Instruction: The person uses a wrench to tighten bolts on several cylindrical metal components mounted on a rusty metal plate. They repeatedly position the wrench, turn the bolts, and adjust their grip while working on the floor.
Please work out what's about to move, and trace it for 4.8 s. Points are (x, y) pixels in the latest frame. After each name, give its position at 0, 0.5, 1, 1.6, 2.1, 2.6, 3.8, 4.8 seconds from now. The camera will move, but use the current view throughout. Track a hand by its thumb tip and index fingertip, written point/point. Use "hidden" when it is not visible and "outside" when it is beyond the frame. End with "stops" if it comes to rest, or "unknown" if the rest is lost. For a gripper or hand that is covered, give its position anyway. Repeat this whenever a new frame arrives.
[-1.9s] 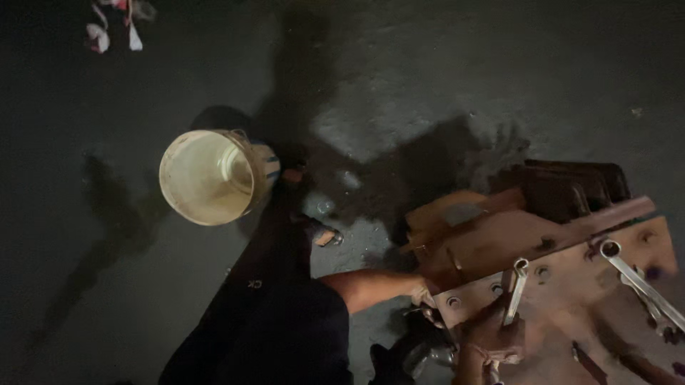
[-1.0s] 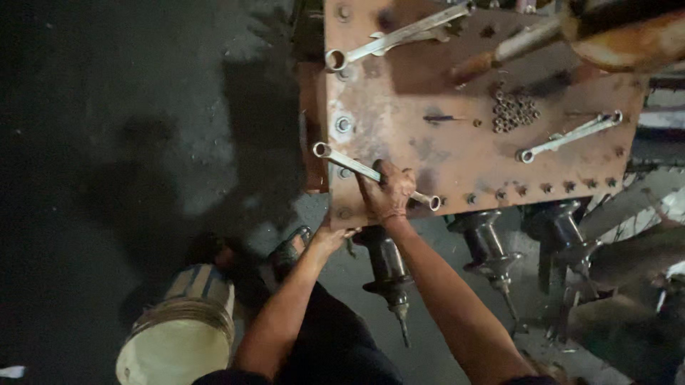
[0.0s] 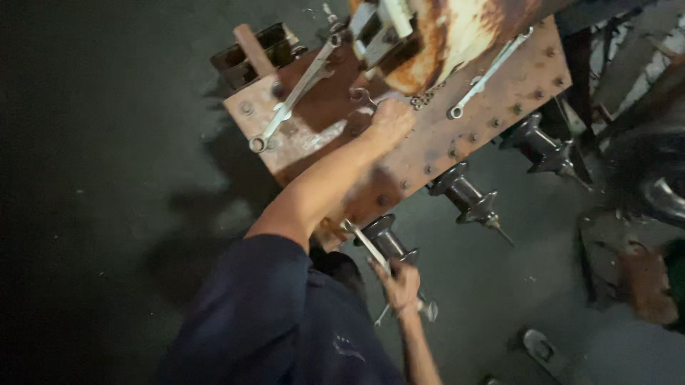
long double ring wrench: (386, 266) (386, 272) (364, 196) (354, 193) (373, 197) (439, 207) (462, 295) (337, 164)
long double ring wrench: (298, 92) (298, 92) (298, 92) (298, 92) (298, 92) (298, 92) (296, 150) (319, 166)
short open-end wrench: (375, 102) (364, 97) (335, 121) (319, 125) (313, 128) (310, 123) (291, 141) (276, 192)
short open-end wrench: (303, 92) (303, 92) (303, 92) (303, 92) (303, 92) (303, 92) (295, 137) (305, 164)
left hand: (404, 119)/(404, 115) (393, 109)/(391, 112) (341, 137)/(329, 127) (315, 136)/(323, 111) (308, 144)/(311, 116) (305, 143)/(309, 118) (295, 147)/(285, 140) (265, 174)/(287, 174)
right hand: (372, 263)/(389, 276) (359, 266)/(365, 268) (329, 211)/(356, 197) (341, 211)/(353, 208) (358, 209)/(360, 222) (415, 204)/(415, 216) (427, 280)/(429, 291) (333, 197)/(347, 176)

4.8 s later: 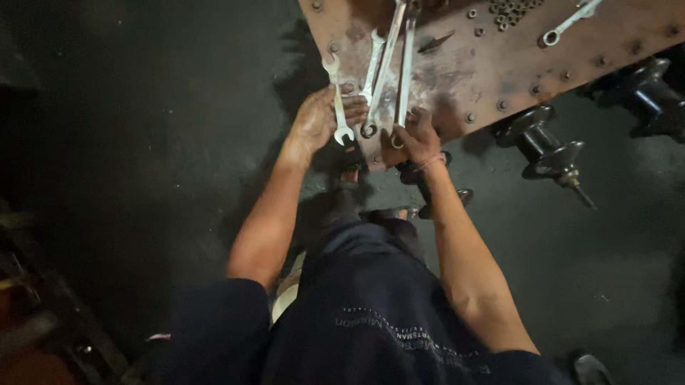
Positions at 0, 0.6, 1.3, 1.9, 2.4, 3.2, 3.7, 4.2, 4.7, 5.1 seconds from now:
short open-end wrench: (338, 102) (397, 142) (365, 30) (352, 40) stops
large open-end wrench: (592, 8) (592, 8) (592, 8) (592, 8) (592, 8) outside (515, 57) (558, 227) (405, 269) (398, 252)
long double ring wrench: (578, 16) (578, 16) (578, 16) (578, 16) (585, 11) outside outside hidden hidden hidden
left hand: (331, 83)/(352, 90) (394, 133)/(407, 130) (359, 41)/(363, 16) (511, 85)/(519, 73) (509, 43)/(521, 29) (530, 5)/outside (516, 32)/(516, 18) (473, 196)/(476, 189) (412, 232)/(442, 223) (419, 225)/(447, 212)
right hand: (393, 126)/(413, 108) (414, 179)/(411, 176) (442, 214)/(442, 216) (467, 230)/(465, 231) (467, 252)/(463, 253) (526, 12)/(552, 9) (495, 63)/(499, 73) (526, 221)/(515, 211) (403, 274)/(386, 272) (394, 253)/(380, 256)

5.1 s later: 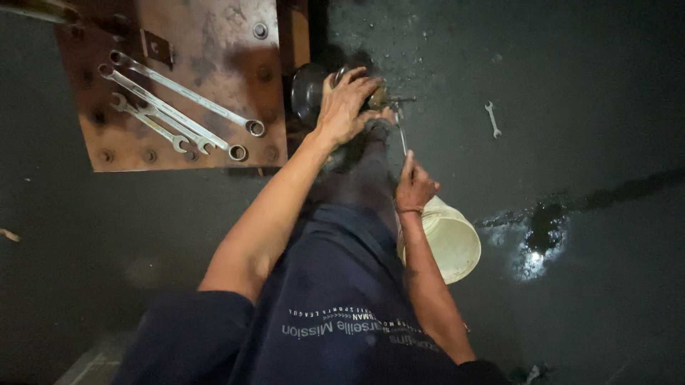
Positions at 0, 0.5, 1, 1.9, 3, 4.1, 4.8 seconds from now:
large open-end wrench: (407, 148) (403, 139) (414, 134) (426, 135) (394, 100) (427, 173) (402, 119)
brass terminal nut: (381, 98) (381, 98) (381, 98) (388, 116) (384, 110) hidden hidden
left hand: (381, 117)/(380, 79) (394, 121)/(384, 85) (391, 127)/(383, 93) (389, 128)/(379, 98) (380, 129)/(377, 101) (402, 109)/(391, 81) (379, 116)/(382, 106)
right hand: (407, 152)/(405, 167) (402, 137)/(404, 149) (404, 129)/(413, 132) (489, 126)/(462, 132) (436, 42)/(417, 58) (483, 156)/(457, 172) (402, 98)/(405, 105)

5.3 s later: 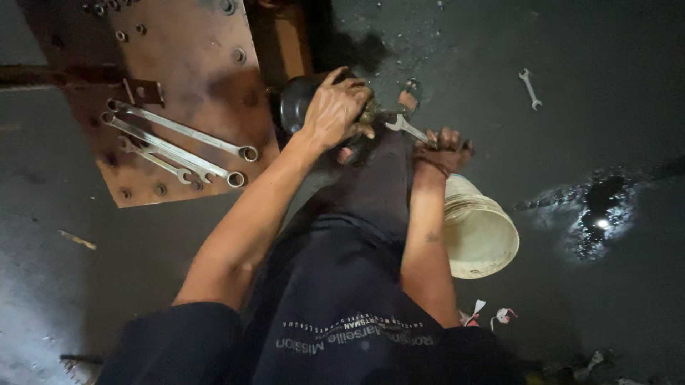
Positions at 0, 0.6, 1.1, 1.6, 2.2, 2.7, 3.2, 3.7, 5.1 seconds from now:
large open-end wrench: (428, 138) (407, 114) (379, 65) (394, 151) (357, 144) (405, 58) (375, 146) (428, 138) (401, 142)
left hand: (370, 136)/(367, 97) (371, 138)/(369, 98) (371, 142)/(368, 103) (371, 137)/(366, 101) (374, 129)/(374, 94) (378, 132)/(368, 98) (373, 121)/(367, 92) (380, 127)/(369, 92) (373, 135)/(365, 103)
right hand: (481, 132)/(456, 143) (456, 90)/(436, 105) (339, 33)/(362, 47) (419, 147)/(402, 140) (314, 160)/(336, 137) (393, 7)/(395, 28) (347, 162)/(358, 154) (454, 138)/(447, 153) (427, 134)/(421, 151)

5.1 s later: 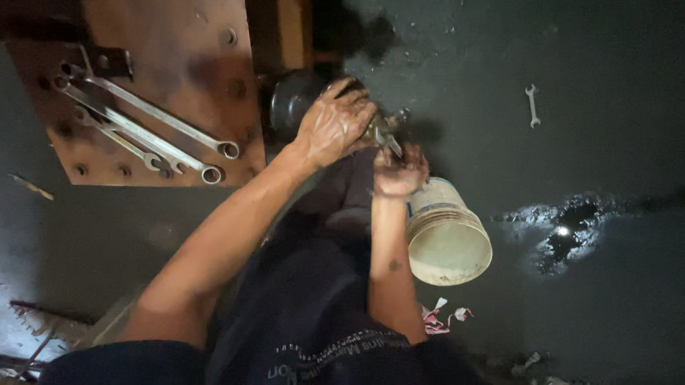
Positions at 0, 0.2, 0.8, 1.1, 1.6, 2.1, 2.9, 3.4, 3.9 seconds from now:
large open-end wrench: (397, 151) (398, 140) (367, 160) (388, 138) (356, 143) (402, 128) (406, 120) (394, 183) (410, 165)
left hand: (370, 144)/(368, 109) (372, 145)/(371, 109) (381, 126)/(380, 105) (375, 136)/(379, 95) (377, 121)/(389, 95) (373, 138)/(377, 102) (376, 132)/(372, 103) (372, 133)/(373, 103) (376, 139)/(380, 112)
right hand: (426, 147)/(417, 165) (432, 116)/(421, 132) (317, 178)/(339, 173) (417, 141)/(402, 125) (320, 123)/(374, 102) (404, 112)/(410, 103) (434, 103)/(432, 88) (375, 202)/(381, 195) (443, 184)/(425, 182)

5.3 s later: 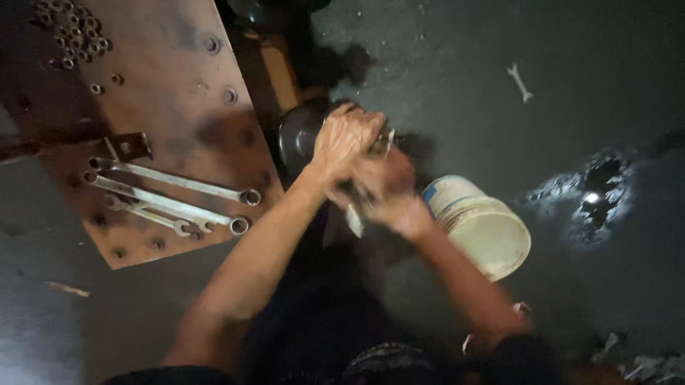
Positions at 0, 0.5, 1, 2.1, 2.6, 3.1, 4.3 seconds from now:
large open-end wrench: (369, 184) (431, 138) (415, 135) (420, 117) (428, 101) (433, 89) (427, 90)
left hand: (381, 138)/(379, 126) (387, 150)/(379, 123) (393, 137)/(389, 128) (399, 126)/(400, 109) (407, 109)/(403, 101) (412, 104)/(404, 89) (409, 102)/(397, 85)
right hand: (335, 190)/(357, 183) (426, 118)/(430, 137) (408, 111)/(418, 113) (412, 98)/(421, 102) (419, 97)/(424, 86) (418, 78)/(428, 72) (413, 76)/(421, 70)

